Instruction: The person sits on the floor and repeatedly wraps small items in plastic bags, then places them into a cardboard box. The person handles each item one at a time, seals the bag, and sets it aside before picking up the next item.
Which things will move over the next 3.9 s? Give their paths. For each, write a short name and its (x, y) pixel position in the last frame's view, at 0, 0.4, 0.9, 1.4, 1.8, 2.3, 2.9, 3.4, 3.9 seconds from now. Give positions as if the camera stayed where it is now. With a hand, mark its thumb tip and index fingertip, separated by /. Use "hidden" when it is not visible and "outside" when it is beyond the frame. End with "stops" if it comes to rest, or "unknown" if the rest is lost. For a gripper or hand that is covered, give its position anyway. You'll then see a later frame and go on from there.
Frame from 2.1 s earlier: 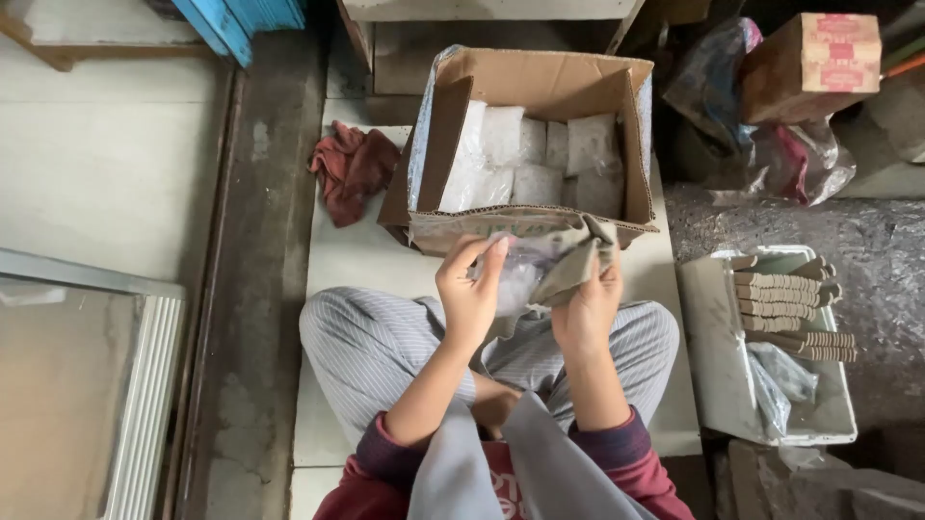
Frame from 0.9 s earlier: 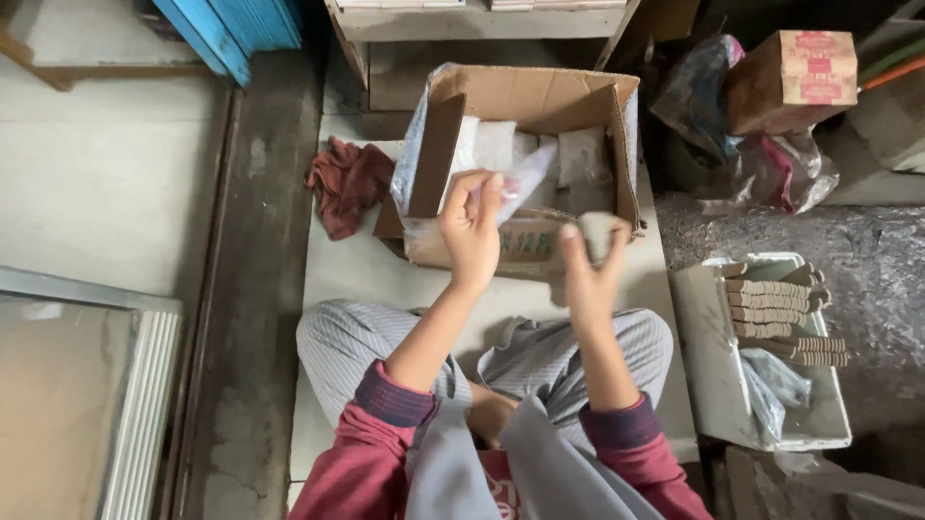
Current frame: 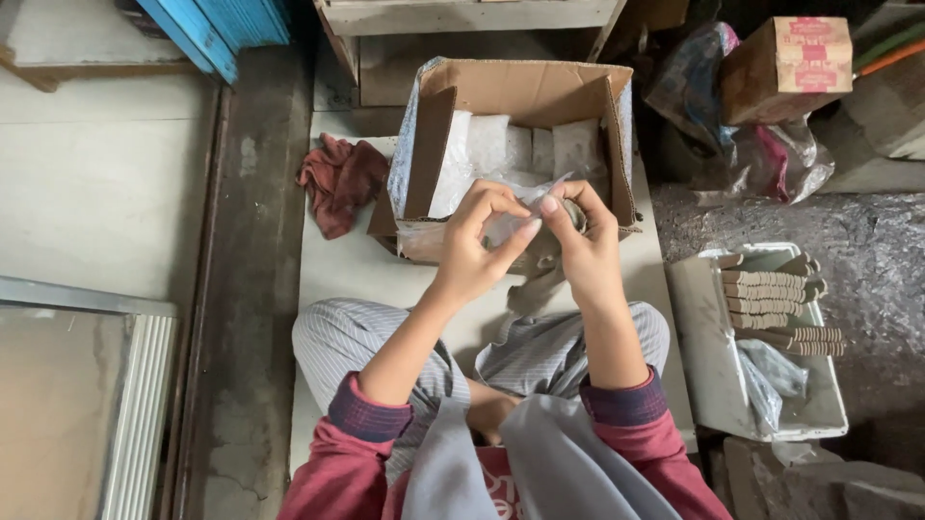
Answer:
clear plastic bag of white granules with loose open top: (520, 205) (508, 209) (515, 206) (521, 193) (514, 191) (508, 190) (508, 192) stops
grey-beige wiping cloth: (543, 263) (538, 255) (539, 253) (533, 303) (518, 274) (527, 258) (531, 249) (537, 235) (544, 224)
left hand: (540, 222)/(523, 218) (498, 196)/(496, 204) (505, 200)/(512, 208) (517, 206)/(526, 188) (501, 193)/(512, 177) (491, 190)/(502, 175) (490, 193)/(502, 177) (493, 197)/(509, 187) (484, 197)/(502, 190)
right hand: (545, 200)/(546, 203) (527, 209)/(531, 213) (545, 227)/(551, 195) (531, 233)/(531, 195) (527, 243)/(513, 212) (521, 246)/(501, 225) (526, 229)/(499, 224) (532, 222)/(503, 222) (529, 232)/(500, 232)

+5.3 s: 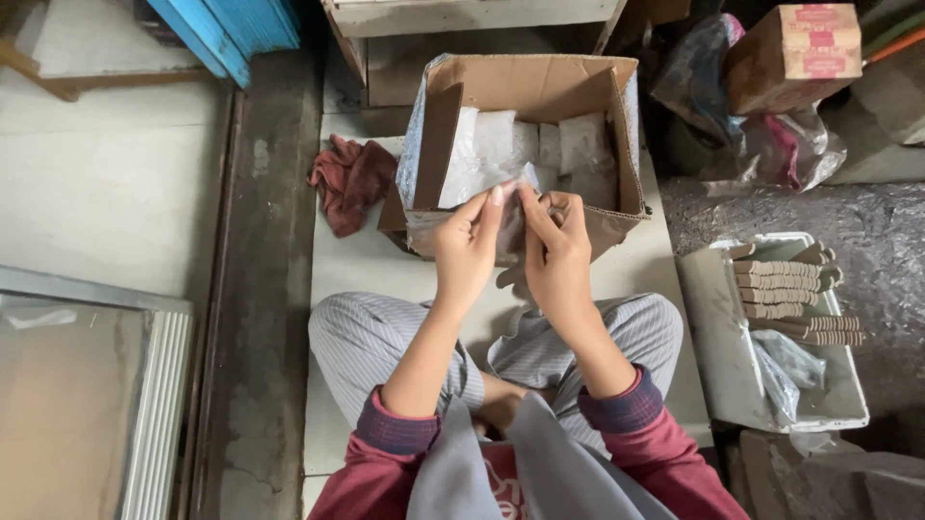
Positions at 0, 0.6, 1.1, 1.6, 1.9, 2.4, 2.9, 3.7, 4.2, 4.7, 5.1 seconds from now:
clear plastic bag of white granules with loose open top: (517, 188) (522, 191) (520, 195) (521, 193) (525, 189) (540, 204) (533, 196) (523, 175) (529, 194) (525, 269) (521, 273)
grey-beige wiping cloth: (520, 272) (520, 291) (509, 299) (529, 251) (535, 282) (560, 284) (574, 281) (599, 219) (591, 245) (594, 271) (599, 275)
left hand: (498, 192)/(512, 177) (506, 192)/(521, 184) (505, 183)/(521, 171) (477, 188)/(496, 156) (505, 226)/(517, 191) (507, 213)/(537, 192) (486, 202)/(515, 178) (500, 165)/(525, 150) (510, 186)/(523, 184) (518, 214)/(533, 215) (506, 221)/(522, 221)
right hand: (538, 217)/(523, 186) (537, 233)/(506, 231) (494, 252)/(491, 242) (502, 224)/(522, 214) (512, 208)/(522, 217) (539, 224)/(540, 219) (597, 206)/(592, 189) (587, 155)/(566, 161) (559, 176)/(541, 187) (580, 213)/(548, 237) (597, 237)/(574, 260)

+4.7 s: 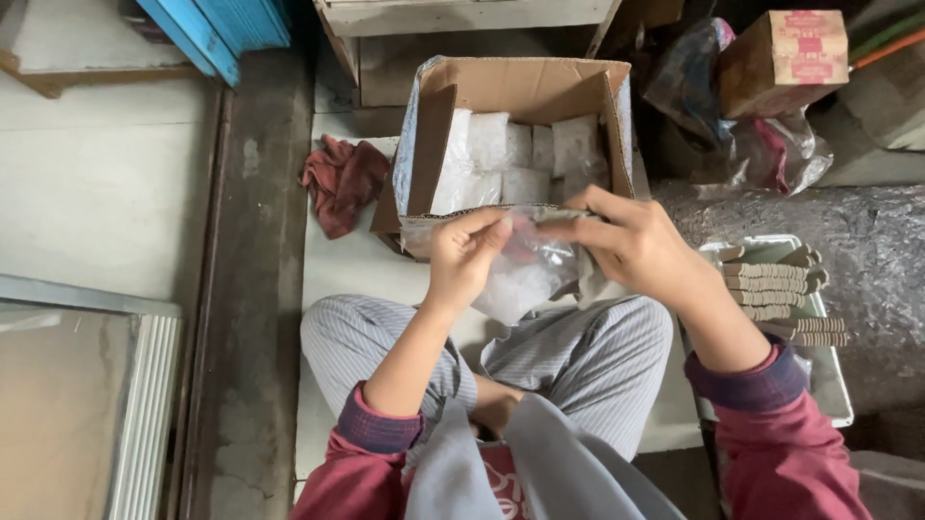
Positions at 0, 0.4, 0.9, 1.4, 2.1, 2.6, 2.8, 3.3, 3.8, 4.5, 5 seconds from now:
clear plastic bag of white granules with loose open top: (520, 272) (516, 275) (520, 228) (510, 263) (504, 229) (446, 255) (456, 271) (455, 259) (471, 277) (490, 248) (481, 246)
grey-beige wiping cloth: (590, 274) (594, 278) (567, 235) (563, 254) (548, 259) (530, 331) (525, 256) (489, 313) (513, 330) (543, 283) (500, 281)
left hand: (514, 216)/(529, 217) (501, 223)/(518, 223) (493, 234)/(506, 228) (466, 246)/(479, 231) (520, 273)/(476, 209) (407, 268)/(468, 198) (427, 295)/(494, 213) (408, 267)/(453, 193) (435, 271)/(483, 201) (466, 239)/(417, 219) (466, 248)/(462, 197)
right hand: (576, 216)/(543, 240) (592, 240)/(570, 262) (511, 282)/(500, 251) (559, 280)/(569, 248) (546, 269)/(546, 260) (565, 326)/(570, 285) (527, 283)/(527, 240) (479, 358)/(478, 321) (538, 257)/(511, 232) (581, 251)/(563, 240) (513, 285)/(503, 254)

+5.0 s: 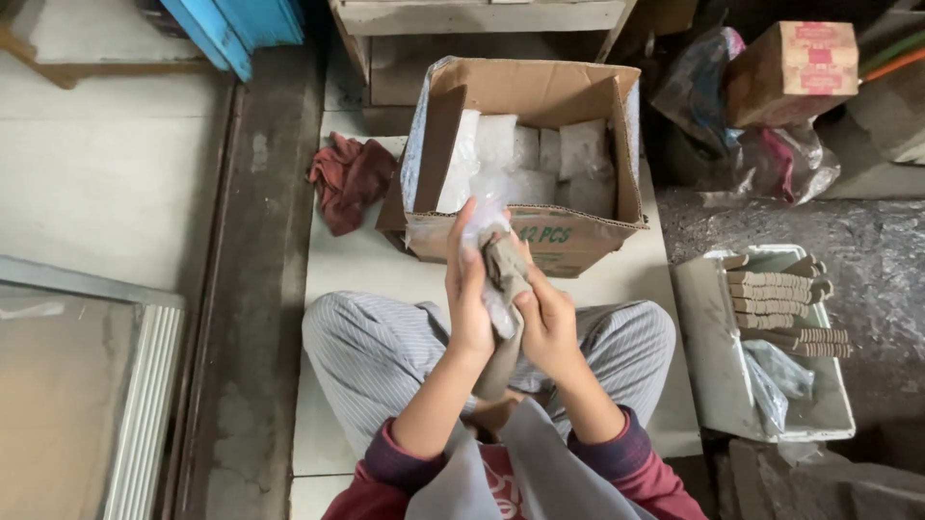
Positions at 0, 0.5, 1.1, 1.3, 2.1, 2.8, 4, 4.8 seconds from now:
clear plastic bag of white granules with loose open top: (486, 246) (460, 243) (510, 256) (515, 226) (460, 237) (424, 266) (396, 262) (471, 243)
grey-beige wiping cloth: (503, 282) (477, 251) (546, 291) (563, 263) (490, 286) (478, 286) (498, 333) (515, 321)
left hand: (470, 246)/(467, 197) (433, 244)/(471, 220) (465, 238)/(475, 189) (494, 262)/(459, 218) (458, 277)/(455, 213) (388, 274)/(438, 206) (363, 276)/(396, 193) (530, 281)/(481, 215)
right hand: (516, 286)/(506, 254) (482, 284)/(472, 237) (562, 262)/(562, 244) (570, 261)/(582, 244) (503, 309)/(488, 252) (482, 321)/(485, 264) (488, 334)/(500, 327) (523, 324)/(516, 325)

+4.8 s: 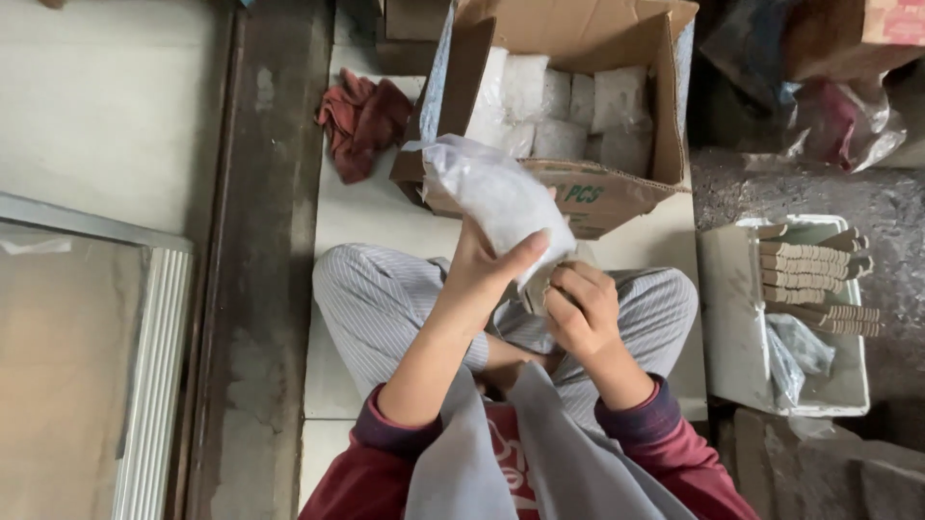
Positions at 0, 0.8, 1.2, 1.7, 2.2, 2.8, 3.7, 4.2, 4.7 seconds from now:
clear plastic bag of white granules with loose open top: (499, 202) (500, 201) (494, 202) (475, 199) (466, 218) (443, 210) (426, 205) (354, 200) (364, 215)
grey-beige wiping cloth: (541, 289) (578, 268) (537, 312) (573, 291) (585, 255) (525, 297) (500, 316) (419, 236) (445, 234)
left hand: (564, 248)/(510, 170) (580, 256)/(540, 172) (587, 248)/(533, 169) (539, 237)/(504, 158) (583, 262)/(532, 180) (531, 238)/(487, 169) (485, 260)/(441, 199) (353, 204)/(336, 207) (343, 234)/(344, 238)
right hand: (549, 294)/(541, 293) (558, 277)/(556, 289) (563, 273)/(555, 288) (636, 257)/(614, 230) (583, 248)/(602, 218) (537, 278)/(547, 260) (520, 239)/(508, 206) (379, 211)/(393, 207) (396, 227)/(412, 214)

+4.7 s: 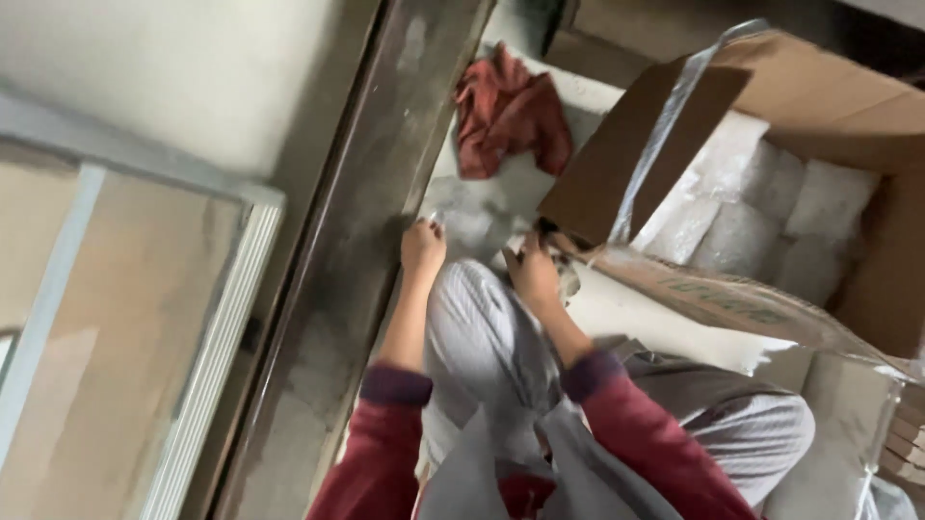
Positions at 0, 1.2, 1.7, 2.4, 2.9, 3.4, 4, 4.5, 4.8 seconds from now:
grey-beige wiping cloth: (556, 274) (834, 394) (785, 358) outside (851, 494) (744, 500) outside outside outside
folded plastic packet of white granules: (737, 241) (737, 241) (716, 249) (881, 326) (725, 395) (642, 384) (696, 415) (715, 485) (701, 428)
left hand: (438, 227)/(436, 230) (716, 319)/(706, 321) (711, 331)/(708, 333) (750, 325)/(750, 286) (741, 403)/(711, 339) (627, 360)/(643, 321) (657, 412)/(697, 386) (718, 464)/(714, 391) (616, 410)/(692, 413)
right hand: (507, 250)/(526, 238) (777, 289)/(772, 295) (707, 259)/(742, 280) (902, 353)/(916, 346) (870, 425)/(876, 411) (759, 493)/(802, 483) outside/(713, 493) (837, 496)/(837, 477) outside

